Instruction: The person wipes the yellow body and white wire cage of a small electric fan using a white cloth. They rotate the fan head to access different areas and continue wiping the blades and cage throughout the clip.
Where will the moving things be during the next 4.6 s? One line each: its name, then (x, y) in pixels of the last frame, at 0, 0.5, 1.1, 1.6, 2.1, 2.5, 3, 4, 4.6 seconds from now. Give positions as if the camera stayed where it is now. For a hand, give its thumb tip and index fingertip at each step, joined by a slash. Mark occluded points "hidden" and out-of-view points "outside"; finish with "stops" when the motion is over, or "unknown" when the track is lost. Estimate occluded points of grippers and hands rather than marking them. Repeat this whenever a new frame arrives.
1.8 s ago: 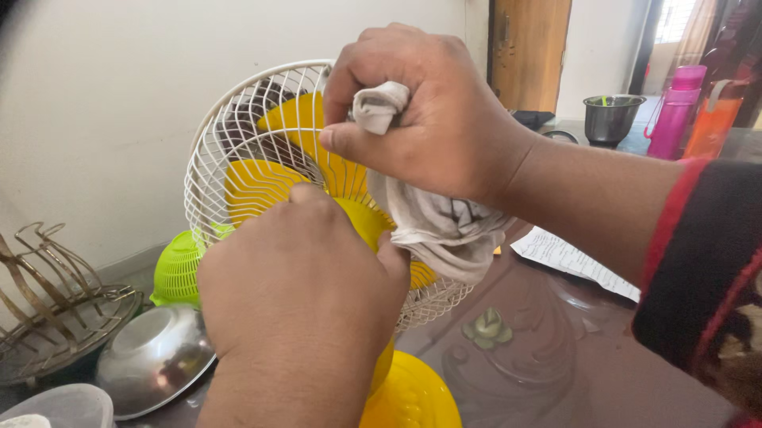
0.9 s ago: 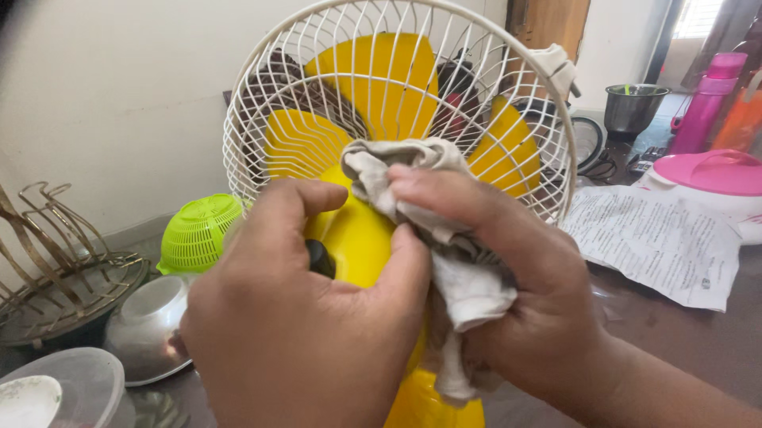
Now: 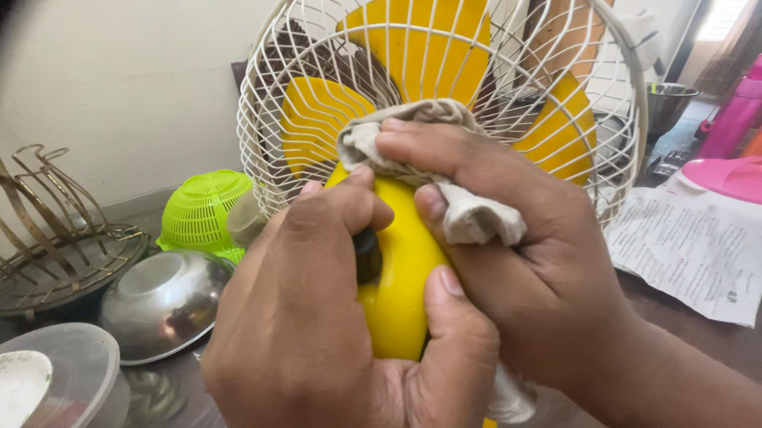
yellow table fan with white wire cage: (411, 166) (440, 144) (475, 162) (475, 162) (475, 162) (475, 162) (475, 162) (456, 161) (420, 153)
white cloth: (450, 196) (549, 306) outside outside outside outside outside (625, 332) (424, 267)
left hand: (431, 275)/(367, 204) (437, 281)/(376, 202) (720, 265)/(588, 84) (546, 273)/(460, 146) (565, 284)/(542, 240) (544, 309)/(551, 274) (489, 281)/(491, 269) (466, 292)/(348, 189) (341, 295)/(277, 229)
right hand: (420, 204)/(387, 147) (540, 310)/(519, 231) outside/(664, 105) outside/(691, 133) outside/(591, 248) outside/(594, 304) outside/(556, 346) (641, 358)/(577, 283) (380, 288)/(358, 230)

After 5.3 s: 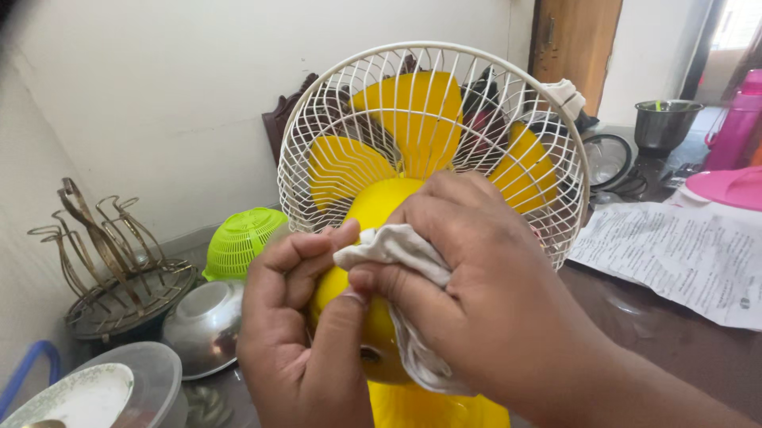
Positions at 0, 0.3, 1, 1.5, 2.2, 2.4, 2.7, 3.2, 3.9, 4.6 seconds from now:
yellow table fan with white wire cage: (412, 197) (413, 197) (399, 197) (381, 206) (394, 195) (387, 192) (392, 201) (402, 194) (402, 204) (407, 206)
white cloth: (408, 273) (466, 241) (358, 253) (330, 260) (328, 259) (338, 244) (358, 238) (346, 239) (376, 236) (441, 275)
left hand: (349, 292)/(323, 246) (351, 294)/(324, 247) (342, 302)/(319, 242) (348, 290)/(327, 250) (358, 305)/(305, 248) (358, 304)/(307, 247) (358, 301)/(316, 244) (368, 306)/(323, 254) (367, 302)/(325, 247) (357, 306)/(327, 257)
right hand: (362, 281)/(393, 253) (406, 242)/(442, 211) (350, 279)/(363, 249) (314, 295)/(327, 211) (331, 279)/(363, 255) (308, 263)/(372, 250) (327, 268)/(382, 247) (321, 275)/(369, 251) (340, 285)/(355, 250) (404, 326)/(389, 235)

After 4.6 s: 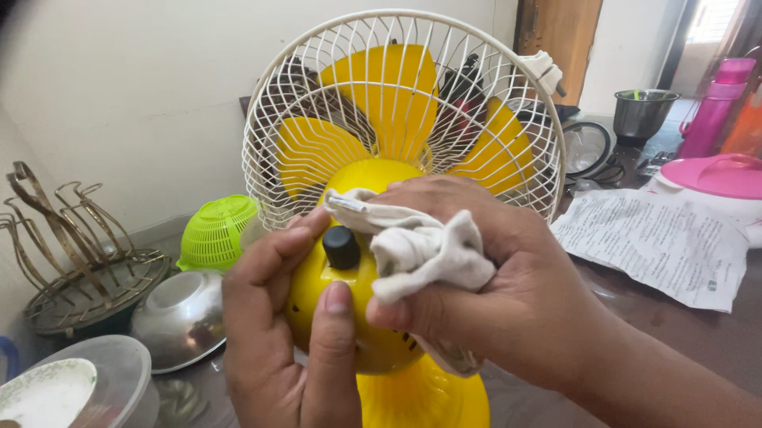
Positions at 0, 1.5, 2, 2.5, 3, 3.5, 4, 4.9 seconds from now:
yellow table fan with white wire cage: (388, 178) (390, 166) (389, 174) (396, 170) (386, 163) (380, 160) (378, 166) (373, 169)
white cloth: (426, 253) (345, 234) (355, 257) (314, 225) (332, 225) (334, 222) (340, 226) (350, 237)
left hand: (334, 291)/(300, 238) (319, 290)/(274, 239) (327, 287)/(283, 237) (339, 289)/(287, 241) (349, 309)/(293, 248) (346, 316)/(292, 251) (353, 306)/(299, 238) (354, 298)/(297, 236)
right hand: (384, 311)/(368, 211) (313, 261)/(334, 230) (320, 273)/(353, 234) (290, 255)/(339, 235) (311, 252)/(350, 230) (311, 246)/(354, 234) (318, 259)/(343, 227) (322, 265)/(333, 232)

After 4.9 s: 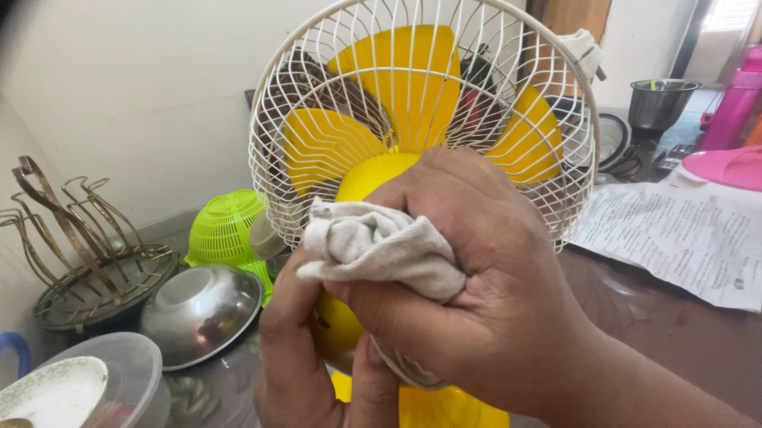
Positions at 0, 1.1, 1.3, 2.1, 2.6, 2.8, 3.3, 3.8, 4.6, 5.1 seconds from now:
yellow table fan with white wire cage: (404, 171) (421, 176) (417, 177) (420, 181) (416, 176) (417, 183) (422, 182) (420, 181) (407, 183) (406, 186)
white cloth: (381, 252) (442, 288) (441, 264) (453, 284) (468, 345) (472, 346) (478, 343) (500, 245) (490, 86) (473, 92)
left hand: (384, 322)/(316, 248) (375, 329)/(319, 262) (366, 322)/(309, 256) (445, 175)/(343, 190) (435, 183)/(362, 211) (451, 180)/(373, 203) (455, 184)/(361, 187) (429, 169)/(354, 189) (431, 204)/(352, 190) (421, 194)/(359, 193)
right hand: (348, 285)/(362, 246) (412, 314)/(418, 254) (427, 278)/(424, 234) (442, 300)/(431, 205) (483, 299)/(443, 272) (472, 298)/(429, 284) (467, 264)/(414, 269) (508, 209)/(451, 169) (428, 185)/(412, 117) (432, 190)/(410, 101)

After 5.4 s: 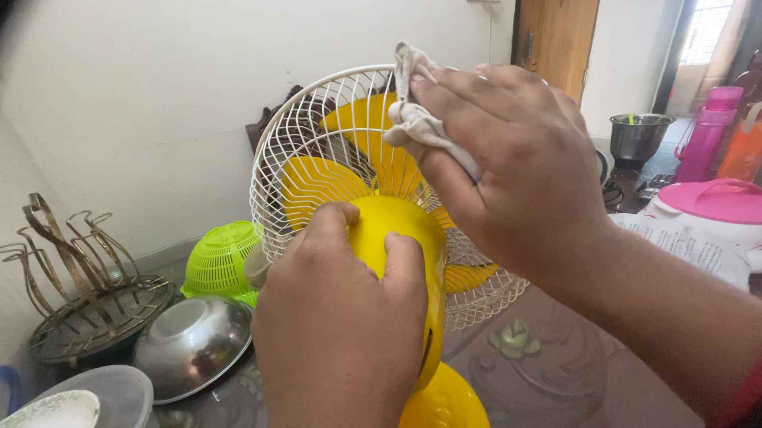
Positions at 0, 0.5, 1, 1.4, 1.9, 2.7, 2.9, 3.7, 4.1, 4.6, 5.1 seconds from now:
yellow table fan with white wire cage: (391, 214) (394, 214) (392, 213) (390, 217) (388, 208) (388, 214) (387, 208) (388, 215) (395, 228) (400, 252) (368, 265)
white cloth: (426, 114) (435, 122) (467, 148) (441, 113) (472, 151) (475, 183) (462, 167) (526, 115) (570, 133) (563, 149) (468, 191)
left hand: (393, 235)/(344, 218) (397, 239)/(349, 211) (397, 240)/(349, 214) (392, 243)/(344, 217) (393, 245)/(347, 219) (398, 227)/(350, 215) (395, 229)/(349, 211) (393, 246)/(348, 221) (367, 256)/(333, 241) (333, 242)/(330, 227) (303, 175)/(275, 186)
right hand: (423, 148)/(423, 90) (428, 171)/(425, 100) (432, 222)/(412, 150) (432, 142)/(434, 79) (443, 214)/(413, 148) (440, 237)/(411, 185) (460, 225)/(429, 161) (515, 125)/(520, 97) (534, 140)/(531, 145) (522, 181)/(539, 182) (425, 219)/(446, 181)

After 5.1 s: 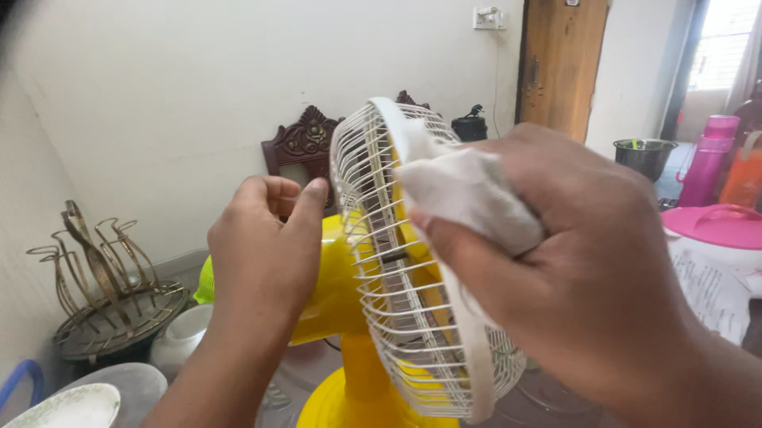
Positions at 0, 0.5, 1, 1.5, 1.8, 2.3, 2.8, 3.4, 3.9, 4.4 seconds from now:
white cloth: (467, 196) (492, 161) (499, 151) (514, 174) (527, 181) (491, 140) (523, 149) (499, 142) (518, 149) (489, 172)
left hand: (317, 185)/(290, 195) (564, 262)/(345, 162) (513, 275)/(345, 166) (505, 311)/(347, 178) (504, 309)/(347, 178) (511, 307)/(339, 178) (517, 311)/(343, 173) (504, 318)/(341, 174) (479, 340)/(352, 181) (415, 375)/(295, 188)
right hand: (429, 221)/(447, 188) (476, 173)/(483, 169) (484, 170)/(482, 167) (500, 180)/(483, 172) (504, 183)/(490, 182) (468, 148)/(465, 145) (501, 149)/(490, 154) (470, 159)/(469, 149) (480, 161)/(481, 153) (453, 182)/(460, 175)

